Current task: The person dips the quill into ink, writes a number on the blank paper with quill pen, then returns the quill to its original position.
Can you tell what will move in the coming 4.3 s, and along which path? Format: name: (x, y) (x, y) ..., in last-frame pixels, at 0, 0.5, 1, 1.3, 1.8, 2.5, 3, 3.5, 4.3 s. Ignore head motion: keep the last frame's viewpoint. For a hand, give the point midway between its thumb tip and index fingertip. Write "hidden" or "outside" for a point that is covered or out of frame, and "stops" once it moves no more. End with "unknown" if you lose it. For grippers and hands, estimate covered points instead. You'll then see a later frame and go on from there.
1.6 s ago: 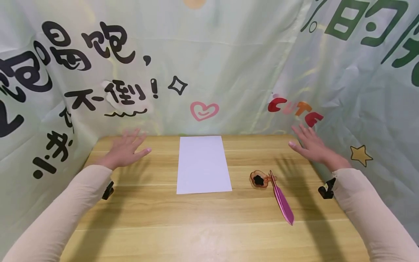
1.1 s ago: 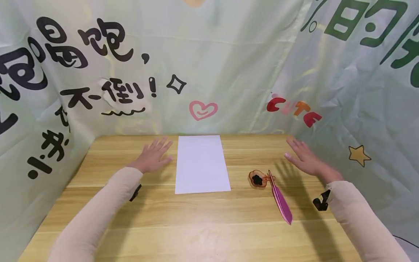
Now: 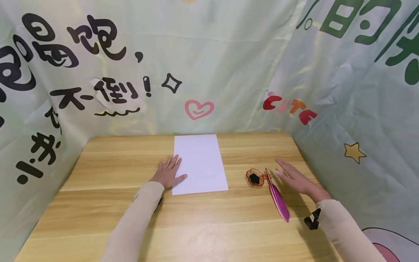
magenta feather quill pen: (277, 196) (277, 196) (277, 196) (277, 196) (277, 196) (274, 196) (273, 196) (271, 196) (291, 167)
right hand: (281, 166) (280, 172) (279, 178) (279, 179) (274, 180) (275, 183) (274, 183) (274, 183) (276, 169)

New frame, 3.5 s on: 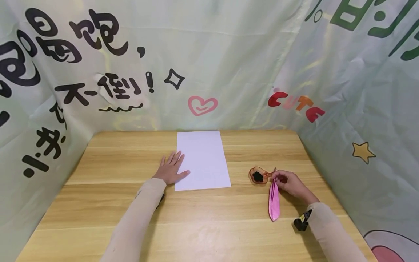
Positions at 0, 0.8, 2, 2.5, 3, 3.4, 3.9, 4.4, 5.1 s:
magenta feather quill pen: (274, 195) (296, 167) (288, 164) (281, 165) (279, 165) (279, 165) (280, 165) (284, 159) (262, 146)
right hand: (278, 182) (280, 168) (272, 170) (268, 173) (266, 173) (266, 173) (267, 172) (270, 163) (248, 147)

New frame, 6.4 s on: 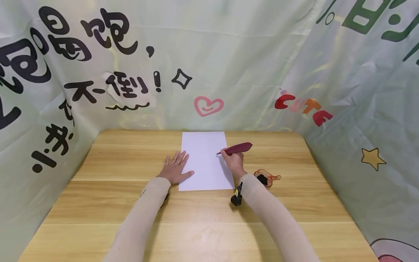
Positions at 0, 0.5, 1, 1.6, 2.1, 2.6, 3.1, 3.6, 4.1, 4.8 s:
magenta feather quill pen: (234, 149) (234, 150) (234, 149) (225, 153) (221, 159) (221, 164) (229, 169) (239, 163) (233, 158) (220, 160)
right hand: (225, 151) (226, 151) (226, 151) (216, 156) (211, 162) (210, 169) (219, 176) (229, 170) (224, 163) (210, 166)

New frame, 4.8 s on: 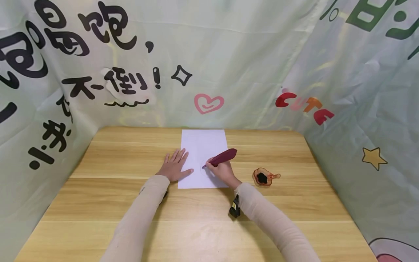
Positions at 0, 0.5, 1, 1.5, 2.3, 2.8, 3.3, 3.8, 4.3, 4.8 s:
magenta feather quill pen: (220, 159) (218, 160) (219, 159) (229, 152) (263, 145) (288, 148) (294, 158) (294, 169) (289, 182) (281, 188)
right hand: (210, 164) (208, 166) (208, 166) (216, 156) (248, 145) (273, 146) (284, 155) (283, 164) (283, 168) (286, 170)

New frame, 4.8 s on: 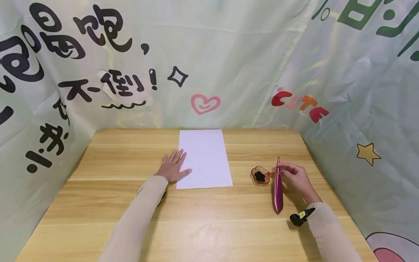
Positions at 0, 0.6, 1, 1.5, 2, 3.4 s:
magenta feather quill pen: (278, 186) (281, 190) (279, 192) stops
right hand: (282, 168) (281, 170) (280, 173) (278, 175) (279, 174) (288, 154)

